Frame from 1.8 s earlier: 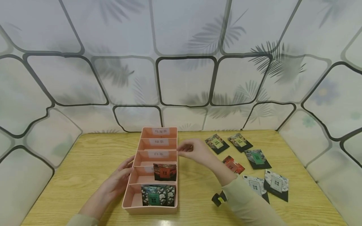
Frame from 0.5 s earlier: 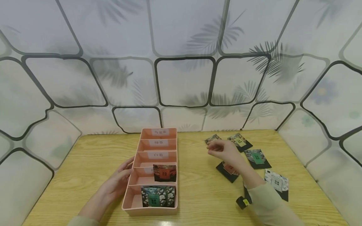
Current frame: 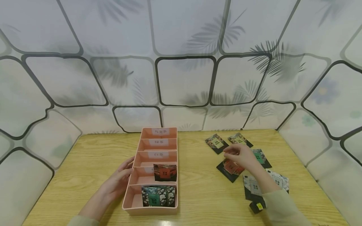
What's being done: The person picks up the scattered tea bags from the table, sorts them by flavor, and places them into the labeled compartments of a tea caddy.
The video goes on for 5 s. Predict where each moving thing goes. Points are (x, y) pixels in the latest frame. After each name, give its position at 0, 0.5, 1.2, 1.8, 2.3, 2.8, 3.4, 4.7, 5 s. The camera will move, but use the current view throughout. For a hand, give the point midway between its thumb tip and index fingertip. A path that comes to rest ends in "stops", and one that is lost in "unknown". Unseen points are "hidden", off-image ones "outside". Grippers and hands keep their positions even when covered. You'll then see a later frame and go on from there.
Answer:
red and black tea bag: (231, 168) (231, 168) (231, 168) (231, 169) (231, 168) (231, 168) (232, 161) (203, 148) (196, 150)
right hand: (224, 153) (234, 156) (235, 161) (234, 163) (234, 164) (233, 164) (235, 151) (205, 138) (198, 140)

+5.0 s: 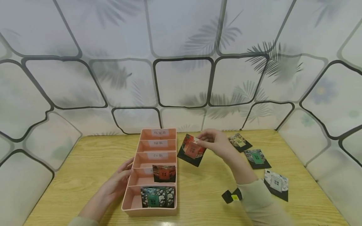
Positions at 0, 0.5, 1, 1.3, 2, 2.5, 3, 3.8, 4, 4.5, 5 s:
red and black tea bag: (192, 150) (177, 156) (163, 160) (157, 163) (151, 172) (152, 174) stops
right hand: (196, 140) (181, 145) (167, 150) (159, 154) (152, 163) (152, 164) (151, 165) (152, 165) (151, 164) (156, 158) (166, 150)

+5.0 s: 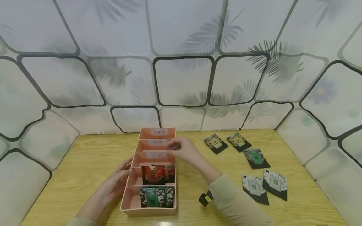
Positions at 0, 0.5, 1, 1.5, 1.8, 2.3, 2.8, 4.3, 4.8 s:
right hand: (166, 150) (180, 143) (201, 139) (223, 142) (233, 148) (246, 158) (252, 170) (248, 181) (249, 181)

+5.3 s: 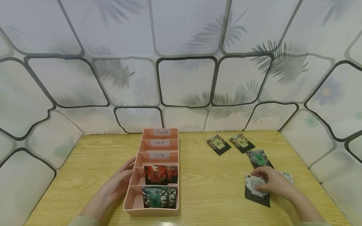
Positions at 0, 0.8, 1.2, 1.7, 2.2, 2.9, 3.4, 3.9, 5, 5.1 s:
white and black tea bag: (257, 190) (257, 186) (253, 180) (242, 168) (227, 158) (204, 151) (188, 147) (173, 145) (167, 156) (167, 156)
right hand: (251, 181) (251, 173) (249, 166) (238, 156) (224, 144) (203, 138) (186, 135) (172, 133) (165, 147) (165, 148)

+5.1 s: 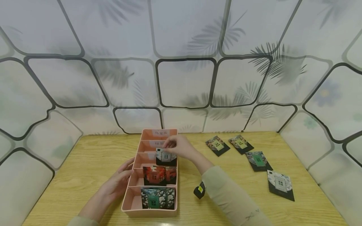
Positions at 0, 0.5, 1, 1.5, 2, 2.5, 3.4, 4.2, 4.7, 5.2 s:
right hand: (164, 149) (164, 149) (166, 147) (180, 139) (203, 135) (235, 137) (277, 158) (279, 173) stops

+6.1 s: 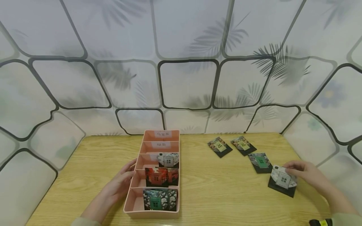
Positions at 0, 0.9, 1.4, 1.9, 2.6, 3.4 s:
white and black tea bag: (283, 181) (251, 159) (230, 151) (215, 147) (184, 145) (160, 153)
right hand: (282, 168) (252, 147) (231, 138) (216, 134) (186, 133) (161, 142)

